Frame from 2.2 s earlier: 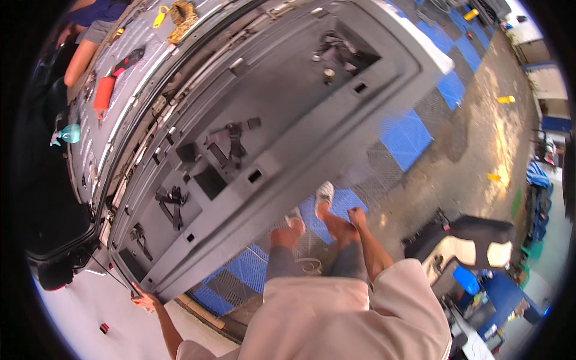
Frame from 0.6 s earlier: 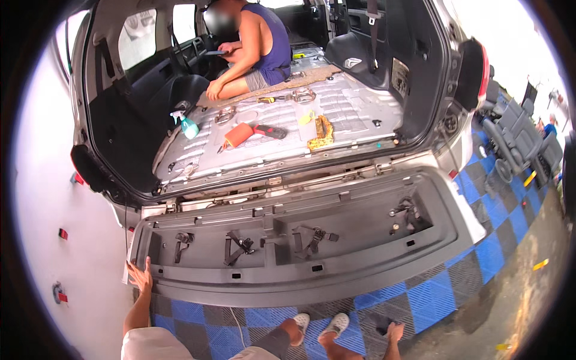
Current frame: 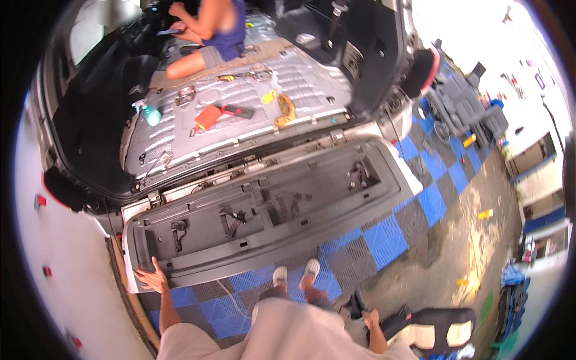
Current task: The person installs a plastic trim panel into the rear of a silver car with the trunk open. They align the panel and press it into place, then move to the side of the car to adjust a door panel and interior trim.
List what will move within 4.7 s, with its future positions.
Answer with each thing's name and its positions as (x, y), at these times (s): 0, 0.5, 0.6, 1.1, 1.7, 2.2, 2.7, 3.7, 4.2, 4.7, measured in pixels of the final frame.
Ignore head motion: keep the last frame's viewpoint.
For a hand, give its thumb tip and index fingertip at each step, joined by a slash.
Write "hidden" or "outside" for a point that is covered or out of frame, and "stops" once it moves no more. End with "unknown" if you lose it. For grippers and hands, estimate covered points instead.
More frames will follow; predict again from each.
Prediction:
dark grey cloth: (357, 308) (363, 318) (371, 310) (446, 228) (413, 161) (410, 166) (460, 145) (447, 123) (434, 58) (418, 46)
left hand: (152, 259)/(137, 265) (196, 243)/(174, 239) (245, 235)/(224, 226) (433, 223)/(432, 215) (420, 164)/(423, 161) (412, 158)/(410, 155) (440, 158)/(437, 156) (412, 96)/(407, 96) (393, 103)/(394, 109) (396, 60)/(393, 63)
right hand: (361, 313)/(369, 313) (380, 318)/(381, 318) (390, 309)/(390, 310) (455, 233)/(453, 233) (434, 182)/(427, 162) (447, 171)/(444, 162) (472, 133)/(466, 131) (449, 116)/(448, 120) (440, 58)/(439, 64) (420, 40)/(418, 42)

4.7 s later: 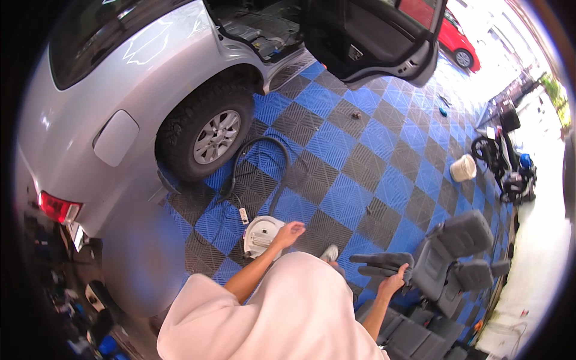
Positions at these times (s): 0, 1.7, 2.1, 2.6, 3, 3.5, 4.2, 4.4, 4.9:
dark grey cloth: (383, 265) (302, 42) (290, 41) (258, 61) (258, 69) (264, 74) (301, 67) (303, 64) (294, 69)
left hand: (301, 231)/(299, 228) (273, 113)/(270, 120) (254, 58)/(248, 61) (234, 41)/(229, 41) (240, 44)/(235, 43) (232, 37)/(229, 36) (226, 41)/(222, 41) stops
right hand: (407, 264)/(403, 259) (300, 41)/(301, 41) (288, 41)/(289, 40) (256, 65)/(257, 65) (254, 75)/(254, 74) (260, 79)/(260, 78) (293, 71)/(293, 70) (297, 68)/(297, 67) (291, 70)/(290, 69)

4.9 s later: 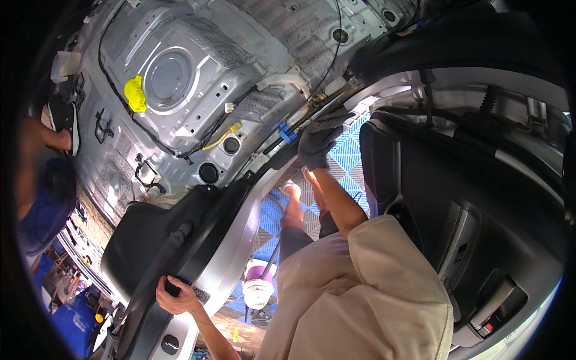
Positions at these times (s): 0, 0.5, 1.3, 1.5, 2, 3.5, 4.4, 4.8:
dark grey cloth: (320, 141) (341, 116) (344, 115) (349, 111) (330, 127) (355, 110) (355, 104) (352, 100)
right hand: (313, 142)/(312, 141) (335, 107)/(334, 106) (340, 108)/(338, 106) (347, 104)/(346, 101) (357, 125)/(351, 121) (346, 98)/(352, 96) (347, 89)/(354, 86) (343, 88)/(351, 85)

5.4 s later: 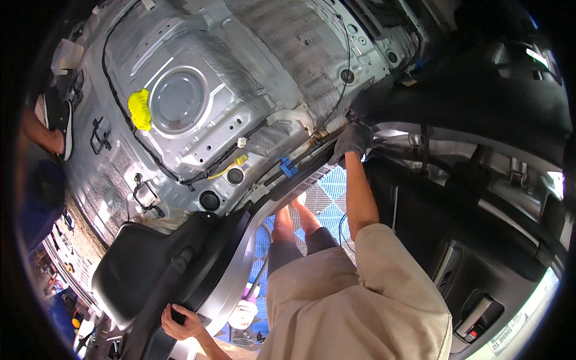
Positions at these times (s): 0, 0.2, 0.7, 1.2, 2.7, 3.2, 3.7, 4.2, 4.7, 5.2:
dark grey cloth: (353, 141) (358, 145) (364, 154) (351, 141) (372, 102) (379, 92) (368, 148) (358, 186) (355, 188) (325, 170)
right hand: (348, 128)/(354, 125) (352, 133)/(358, 130) (347, 149)/(352, 145) (340, 140)/(344, 137) (367, 115)/(371, 111) (384, 110)/(383, 105) (366, 143)/(356, 138) (367, 180)/(357, 175) (349, 182)/(341, 180) (329, 161)/(322, 158)

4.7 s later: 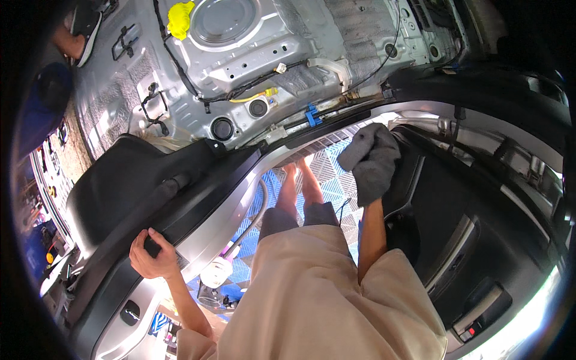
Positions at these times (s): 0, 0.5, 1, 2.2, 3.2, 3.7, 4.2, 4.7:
dark grey cloth: (371, 160) (345, 135) (337, 139) (324, 150) (305, 160) (278, 174) (284, 172) (274, 168)
right hand: (366, 152)/(359, 148) (350, 128)/(344, 122) (349, 127)/(344, 120) (332, 137)/(327, 130) (297, 158)/(297, 151) (272, 174)/(271, 164) (279, 177)/(283, 165) (266, 171)/(270, 160)

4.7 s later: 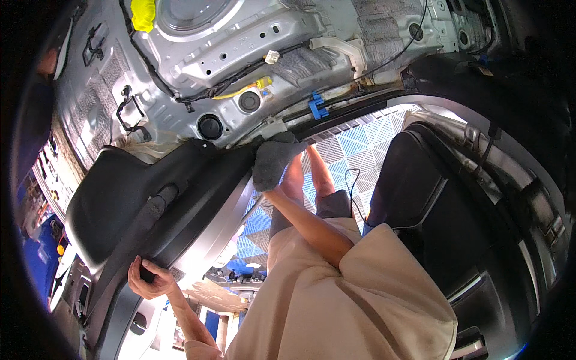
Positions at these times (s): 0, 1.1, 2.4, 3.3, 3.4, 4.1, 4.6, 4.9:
dark grey cloth: (275, 159) (272, 170) (260, 157) (248, 122) (249, 122) (236, 130) (231, 125) (231, 133)
left hand: (139, 259)/(136, 257) (142, 259)/(139, 259) (147, 258)/(143, 257) (150, 253)/(145, 253) stops
right hand: (265, 164)/(270, 150) (261, 171)/(266, 156) (252, 153)/(242, 138) (237, 111)/(225, 107) (238, 111)/(227, 105) (217, 134)/(218, 136) (211, 131)/(214, 135) (224, 138)/(224, 134)

